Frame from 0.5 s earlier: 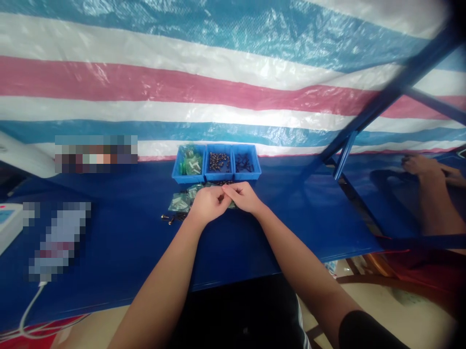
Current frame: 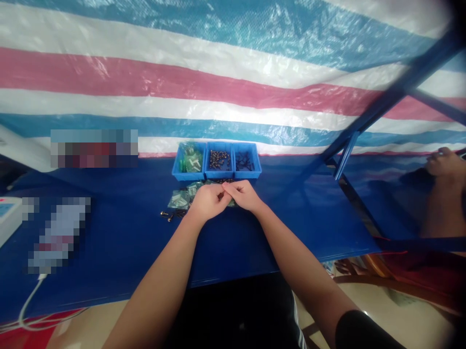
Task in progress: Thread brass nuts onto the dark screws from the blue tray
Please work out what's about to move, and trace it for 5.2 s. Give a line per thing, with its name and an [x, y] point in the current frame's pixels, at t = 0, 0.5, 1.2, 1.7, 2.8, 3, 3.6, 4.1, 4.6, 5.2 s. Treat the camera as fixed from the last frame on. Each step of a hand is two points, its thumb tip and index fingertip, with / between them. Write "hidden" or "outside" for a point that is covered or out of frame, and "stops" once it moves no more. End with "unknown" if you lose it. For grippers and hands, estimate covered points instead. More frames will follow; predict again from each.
left hand: [228, 193]/[221, 203] [218, 185]/[210, 195] [219, 182]/[221, 184] [219, 177]/[216, 180] [218, 175]/[216, 175] [219, 175]/[216, 174] [219, 174]/[216, 176] [220, 174]/[217, 177] [219, 177]/[217, 178] [220, 179]/[216, 172]
right hand: [223, 186]/[228, 201] [237, 196]/[227, 191] [231, 183]/[229, 181] [231, 177]/[230, 175] [230, 176]/[231, 175] [231, 175]/[231, 175] [233, 172]/[233, 175] [236, 169]/[235, 176] [233, 176]/[232, 173] [234, 175]/[234, 169]

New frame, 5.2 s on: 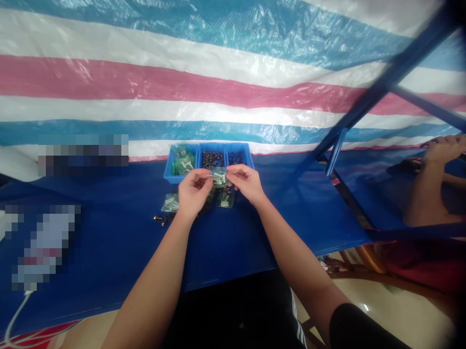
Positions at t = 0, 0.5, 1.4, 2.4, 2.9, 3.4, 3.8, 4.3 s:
left hand: [213, 180]/[209, 173] [220, 183]/[218, 183] [213, 178]/[211, 180] [213, 177]/[211, 183] [214, 178]/[213, 178] stops
right hand: [227, 176]/[228, 170] [226, 177]/[224, 172] [227, 175]/[227, 174] [228, 173]/[232, 182] stops

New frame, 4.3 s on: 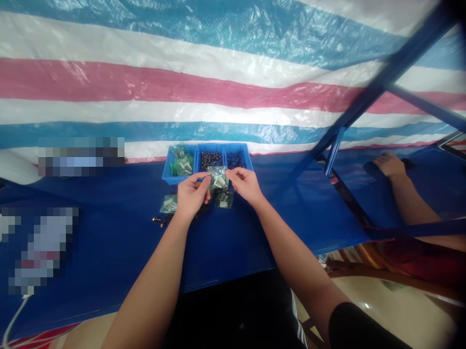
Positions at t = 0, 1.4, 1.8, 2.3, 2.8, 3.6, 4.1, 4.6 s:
left hand: [211, 177]/[210, 177] [213, 180]/[207, 168] [214, 179]/[210, 177] [213, 179]/[210, 177] [213, 179]/[210, 178] [214, 181]/[210, 176] [215, 180]/[212, 171] [210, 176]/[205, 168]
right hand: [226, 171]/[230, 181] [223, 175]/[226, 175] [224, 175]/[226, 176] [224, 176]/[226, 177] [225, 175]/[226, 176] [223, 177]/[230, 174] [227, 178]/[225, 172] [226, 172]/[226, 170]

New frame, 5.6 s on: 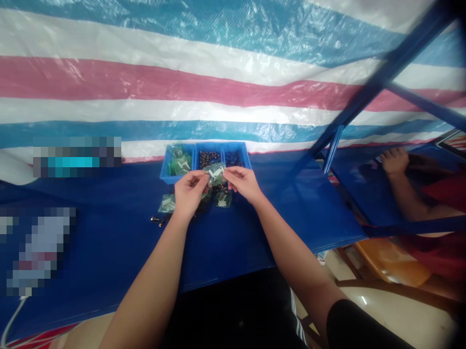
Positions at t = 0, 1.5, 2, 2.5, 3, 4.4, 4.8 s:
small clear plastic parts bag: [215, 174] [211, 176] [180, 164] stops
left hand: [209, 176]/[206, 176] [204, 173]/[201, 176] [179, 171]/[177, 173] [181, 171]/[176, 176] [202, 176]/[198, 179] [215, 183]/[214, 181] [214, 182]/[214, 181]
right hand: [222, 174]/[223, 173] [221, 177]/[222, 176] [224, 193]/[228, 190] [223, 199]/[228, 193] [223, 188]/[224, 187] [220, 184]/[218, 179] [219, 183]/[218, 178]

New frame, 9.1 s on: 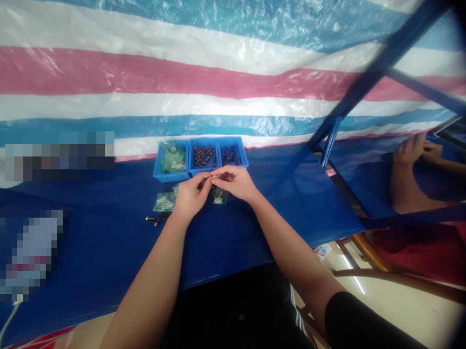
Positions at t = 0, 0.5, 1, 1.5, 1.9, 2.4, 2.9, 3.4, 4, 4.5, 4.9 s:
left hand: [211, 181]/[212, 177] [214, 183]/[212, 180] [209, 181]/[209, 175] [210, 182]/[209, 175] [212, 181]/[210, 175] [210, 181]/[209, 173] [211, 180]/[210, 173] [211, 180]/[210, 173] [195, 174]/[198, 170] stops
right hand: [213, 182]/[211, 176] [215, 183]/[209, 178] [215, 178]/[212, 177] [214, 178]/[213, 176] [215, 177]/[213, 175] [214, 177]/[214, 173] [214, 179]/[213, 175] [215, 177]/[214, 175] [214, 174]/[213, 159] [224, 185]/[221, 183] [220, 185]/[223, 185]

